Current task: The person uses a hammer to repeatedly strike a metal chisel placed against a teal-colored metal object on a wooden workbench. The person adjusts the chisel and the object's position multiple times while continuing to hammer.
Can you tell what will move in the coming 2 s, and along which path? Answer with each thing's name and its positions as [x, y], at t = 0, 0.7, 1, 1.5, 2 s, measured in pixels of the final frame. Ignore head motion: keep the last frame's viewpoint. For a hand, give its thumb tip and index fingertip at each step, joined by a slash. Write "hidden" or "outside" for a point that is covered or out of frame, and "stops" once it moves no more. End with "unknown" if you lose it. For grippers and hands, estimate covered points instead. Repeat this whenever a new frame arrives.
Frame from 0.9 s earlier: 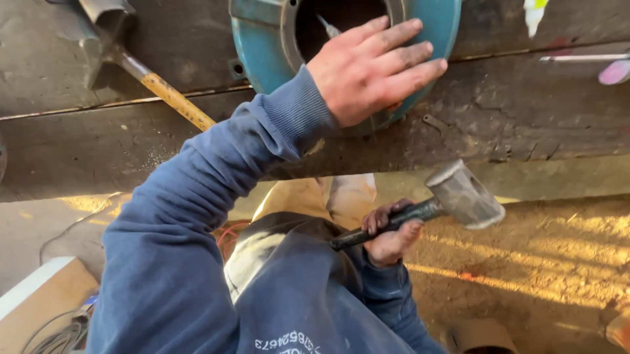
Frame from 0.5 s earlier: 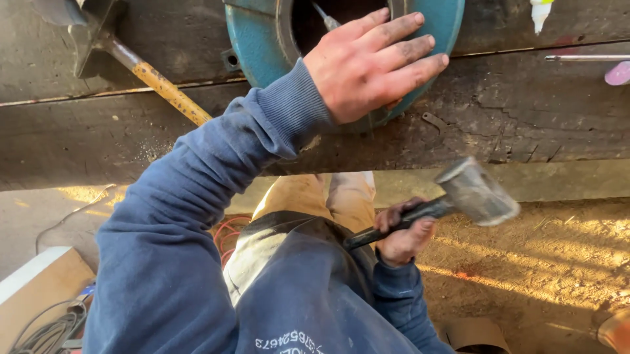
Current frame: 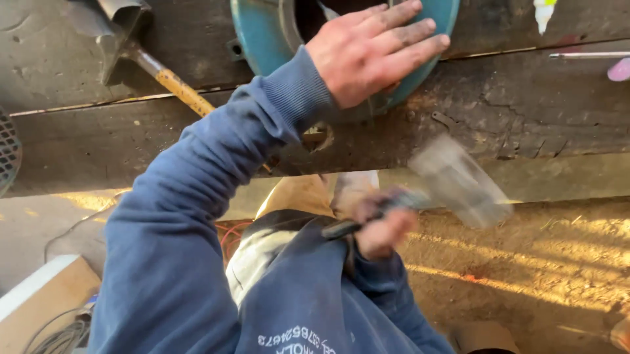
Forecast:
small sledgehammer with black handle: [430, 197] [436, 204] [453, 207] [445, 203] [528, 229]
left hand: [395, 62]/[431, 40] [394, 67]/[429, 39] [395, 67]/[430, 41] [394, 68]/[429, 40] [396, 76]/[429, 42]
right hand: [406, 212]/[396, 193] [428, 223]/[405, 209] [444, 224]/[419, 208] [439, 222]/[416, 208] [514, 247]/[478, 221]

